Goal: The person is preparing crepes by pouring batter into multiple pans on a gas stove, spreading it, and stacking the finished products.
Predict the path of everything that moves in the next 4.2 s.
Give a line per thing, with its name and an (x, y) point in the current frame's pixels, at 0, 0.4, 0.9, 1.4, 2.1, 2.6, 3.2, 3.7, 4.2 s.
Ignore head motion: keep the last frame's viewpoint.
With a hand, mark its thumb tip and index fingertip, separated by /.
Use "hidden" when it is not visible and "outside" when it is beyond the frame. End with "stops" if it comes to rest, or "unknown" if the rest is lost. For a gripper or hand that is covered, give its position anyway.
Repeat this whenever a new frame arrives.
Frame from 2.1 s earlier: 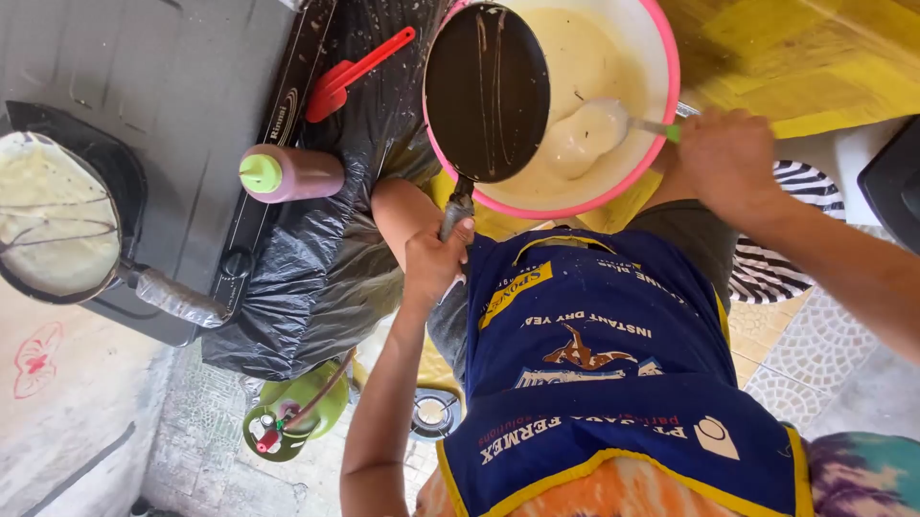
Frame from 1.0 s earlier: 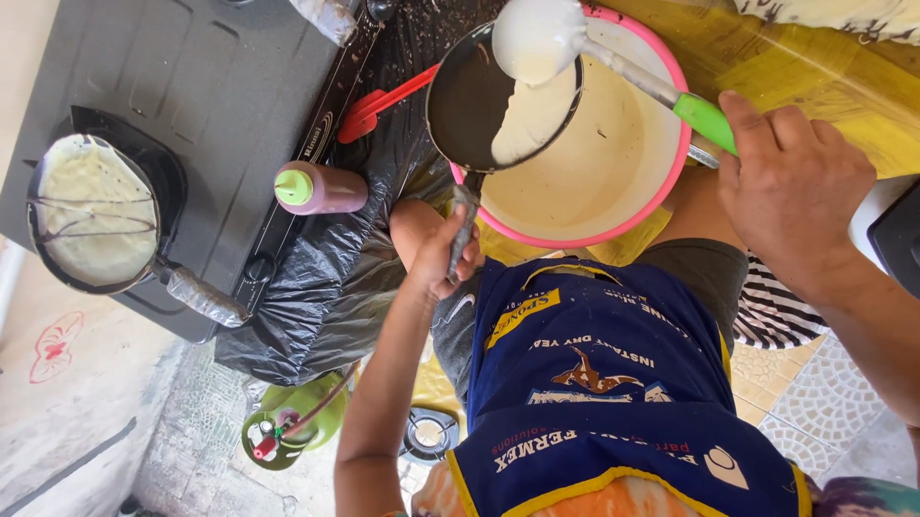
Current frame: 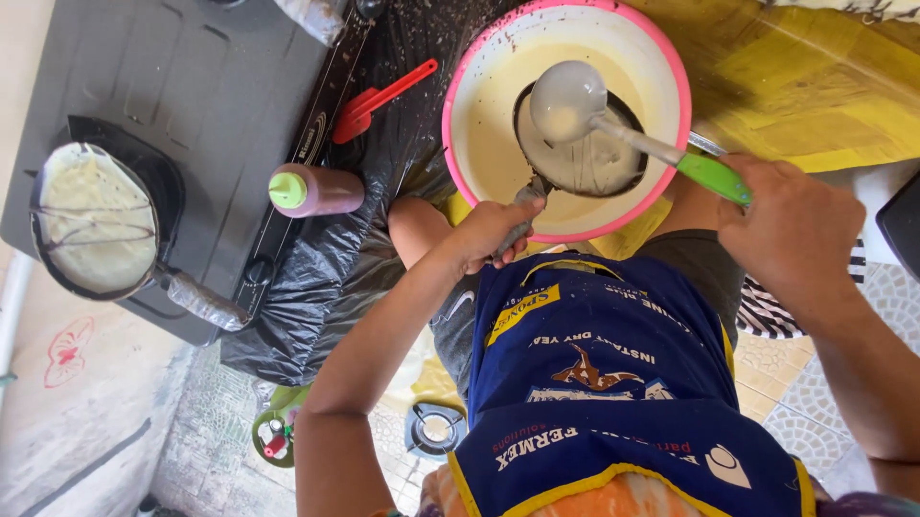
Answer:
black crepe pan with wrapped handle: (581, 141) (620, 106) (642, 80) (542, 94) (604, 94) (593, 83) (594, 77) (548, 114) (381, 48)
black crepe pan with wrapped handle: (96, 221) (96, 221) (96, 221) (96, 221) (96, 221) (96, 221) (96, 221) (96, 221) (41, 240)
ladle with green handle: (630, 136) (729, 66) (681, 126) (687, 104) (624, 204) (629, 205) (644, 218) stops
thin crepe with chocolate lines: (96, 218) (96, 218) (96, 218) (96, 218) (96, 218) (96, 218) (96, 218) (96, 218) (31, 243)
left hand: (544, 200)/(527, 237) (550, 249)/(544, 262) (568, 242)/(557, 258) (492, 228)/(458, 243) (502, 213)/(472, 229) (496, 217)/(467, 223) (493, 219)/(464, 224) (530, 208)/(519, 216) (454, 211)/(461, 225)
right hand: (729, 200)/(727, 156) (821, 168)/(829, 115) (814, 227)/(814, 171) (748, 179)/(762, 148) (647, 226)/(642, 223) (633, 215)/(640, 203) (644, 134)/(644, 128) (453, 293)/(434, 282) (121, 315)/(154, 320)

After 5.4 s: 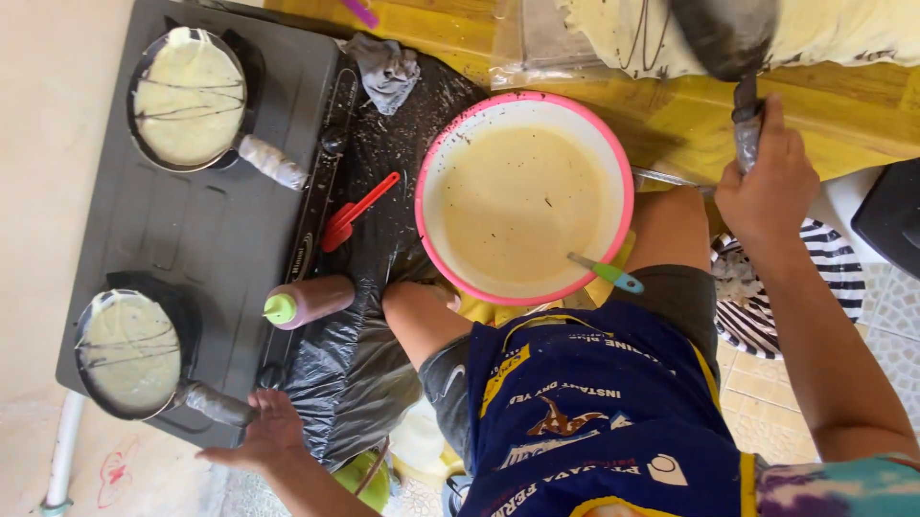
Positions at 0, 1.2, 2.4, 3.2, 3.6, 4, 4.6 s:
black crepe pan with wrapped handle: (724, 22) (234, 235) (292, 240) (221, 281) (192, 279) (63, 422) (262, 329)
sauce squeeze bottle with green cap: (310, 300) (310, 300) (310, 300) (310, 300) (310, 300) (310, 300) (368, 224)
thin crepe with chocolate lines: (654, 32) (654, 32) hidden hidden (672, 54) stops
left hand: (196, 457)/(247, 402) (417, 350)/(414, 343) (418, 366)/(424, 364) (384, 395)/(395, 390) (360, 397)/(380, 393) (293, 447)/(304, 441) (382, 418)/(388, 434)
right hand: (736, 162)/(776, 96) (562, 187)/(553, 182) unknown

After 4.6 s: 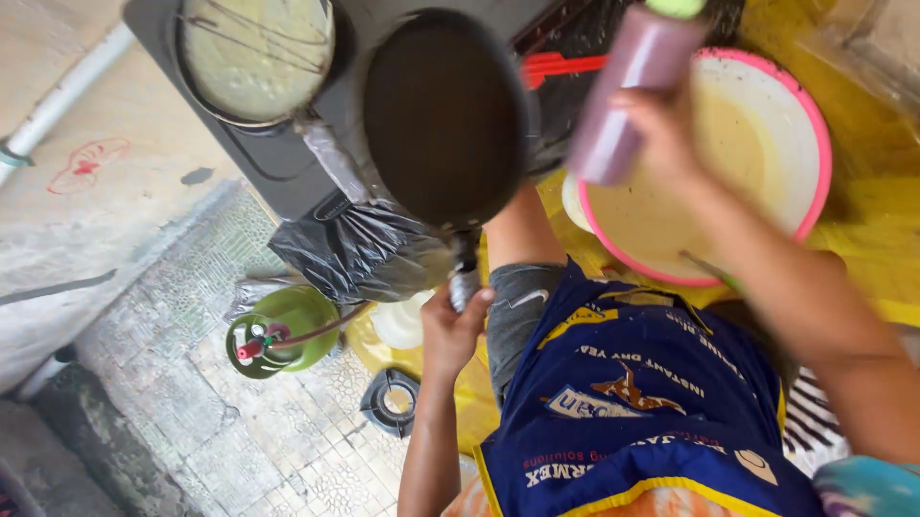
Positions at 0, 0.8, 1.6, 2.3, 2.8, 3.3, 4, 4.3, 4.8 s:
black crepe pan with wrapped handle: (443, 121) (723, 168) (436, 53) (696, 128) (745, 133) (719, 112) (816, 146) (832, 180) (898, 163)
ladle with green handle: (707, 269) (707, 269) (755, 251) (799, 235) (789, 201) (840, 123) (823, 173) (812, 193) (917, 188)
sauce squeeze bottle with green cap: (637, 89) (859, 279) (629, 172) (486, 106) stops
left hand: (489, 288)/(477, 307) (633, 295)/(613, 302) (499, 308)/(491, 303) (581, 237)/(543, 249) (624, 208)/(603, 235) (593, 207)/(593, 234) (677, 209)/(661, 241) (692, 259)/(657, 267) (691, 283)/(667, 287)
right hand: (619, 101)/(645, 58) (796, 283)/(840, 252) (522, 157)/(538, 90) (881, 307)/(872, 283) (864, 283)/(888, 253) (892, 230)/outside (886, 279)/outside (865, 285)/(891, 252) outside

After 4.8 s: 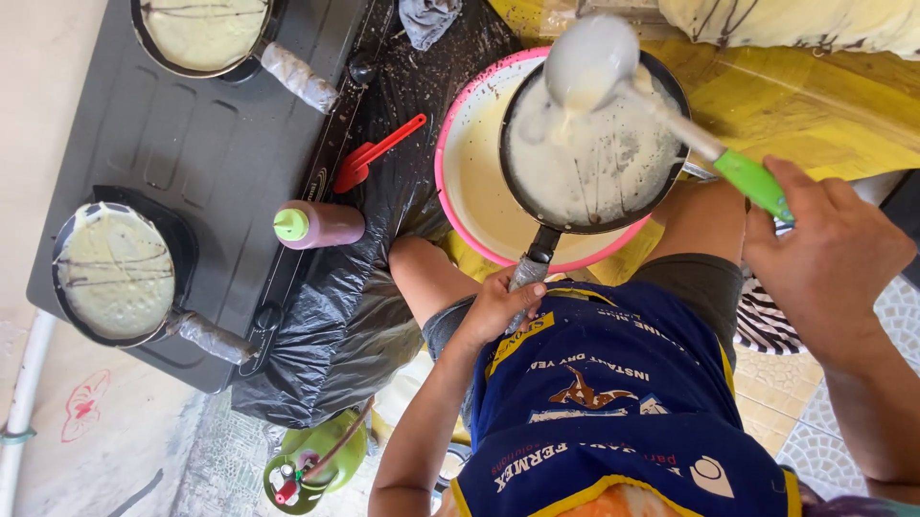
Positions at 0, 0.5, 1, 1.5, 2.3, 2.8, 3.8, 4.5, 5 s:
black crepe pan with wrapped handle: (594, 141) (582, 146) (529, 151) (528, 137) (530, 129) (499, 162) (207, 12) stops
black crepe pan with wrapped handle: (204, 24) (204, 24) (204, 24) (204, 24) (204, 24) outside outside outside outside
ladle with green handle: (671, 121) (641, 134) (677, 122) (610, 230) (615, 229) stops
thin crepe with chocolate lines: (204, 24) (204, 24) (204, 24) (204, 24) (204, 24) (185, 16) outside outside outside
left hand: (544, 288)/(535, 296) (532, 291)/(528, 292) (503, 272)/(483, 284) (464, 263)/(443, 280) (480, 238)/(464, 255) (506, 259)/(501, 284) (416, 188)/(483, 194) (572, 219)/(572, 201) (542, 198)/(522, 174)
right hand: (767, 199)/(774, 155) (734, 206)/(736, 168) (738, 187)/(756, 159) (641, 250)/(631, 242) (456, 172)/(447, 144) (259, 70)/(269, 86) (792, 181)/(800, 150) (800, 107)/(802, 86) (630, 105)/(623, 116)

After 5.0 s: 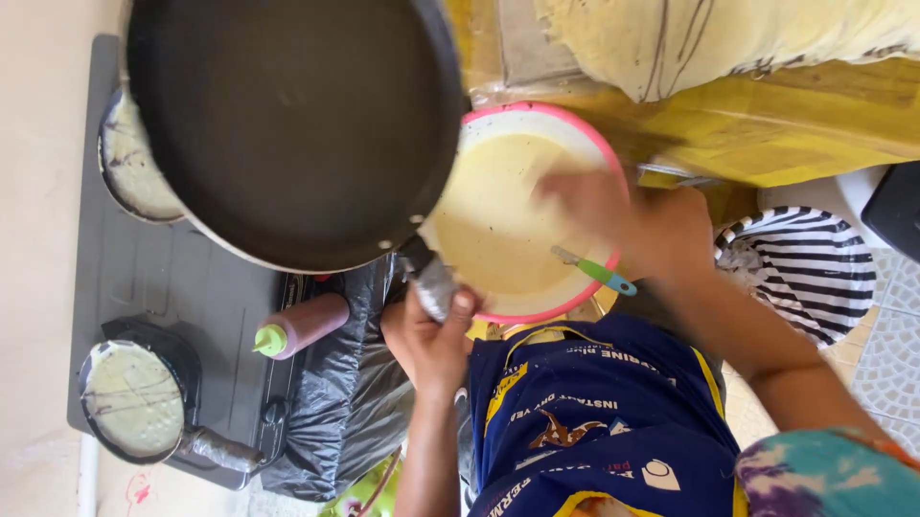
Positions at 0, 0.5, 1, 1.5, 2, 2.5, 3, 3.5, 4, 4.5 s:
black crepe pan with wrapped handle: (292, 115) outside outside outside outside (295, 343) (478, 275) (383, 262) (93, 466) (426, 263)
ladle with green handle: (591, 269) (591, 269) (591, 269) (591, 269) (591, 269) (591, 269) (591, 269) (591, 269) (591, 269) (585, 250)
sauce squeeze bottle with green cap: (303, 325) (303, 325) (303, 325) (303, 325) (303, 325) (367, 296) (569, 295) (506, 246) (284, 334) (293, 334)
thin crepe with chocolate lines: (690, 40) (699, 13) (705, 13) (683, 38) stops
left hand: (473, 295)/(454, 270) (599, 61)/(574, 37) outside (629, 6)/outside (302, 485)/(315, 475) (386, 429)/(395, 443) (498, 364)/(499, 375) (435, 374)/(440, 380) (296, 516)/(317, 497) (440, 362)/(442, 385)
right hand: (559, 168)/(557, 177) outside outside outside (360, 345)/(318, 279) (362, 328)/(355, 250) (552, 318)/(559, 264) (490, 271)/(498, 198) (311, 362)/(276, 301) (617, 262)/(619, 247)

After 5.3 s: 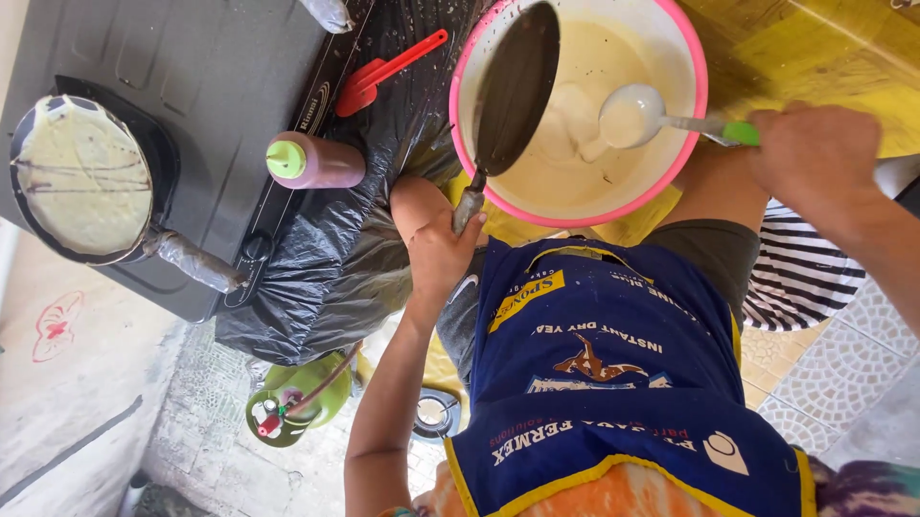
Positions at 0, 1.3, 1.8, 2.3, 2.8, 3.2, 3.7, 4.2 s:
black crepe pan with wrapped handle: (516, 89) (508, 35) (595, 96) (628, 76) (675, 80) (556, 78) (580, 64) (587, 68)
ladle with green handle: (683, 124) (633, 61) (658, 83) (750, 48) (702, 47) (725, 88) (645, 182) (647, 186)
left hand: (480, 215)/(451, 237) (524, 199)/(531, 213) (540, 166)/(533, 201) (559, 221)/(540, 238) (574, 236)/(568, 252) (508, 210)/(475, 221) (492, 199)/(459, 215) (495, 194)/(472, 197)
right hand: (763, 148)/(759, 144) (768, 130)/(752, 102) (741, 152)/(754, 107) (812, 144)/(838, 100) (777, 137)/(808, 96) (771, 153)/(790, 127) (674, 206)/(675, 206) (660, 208)/(666, 179)

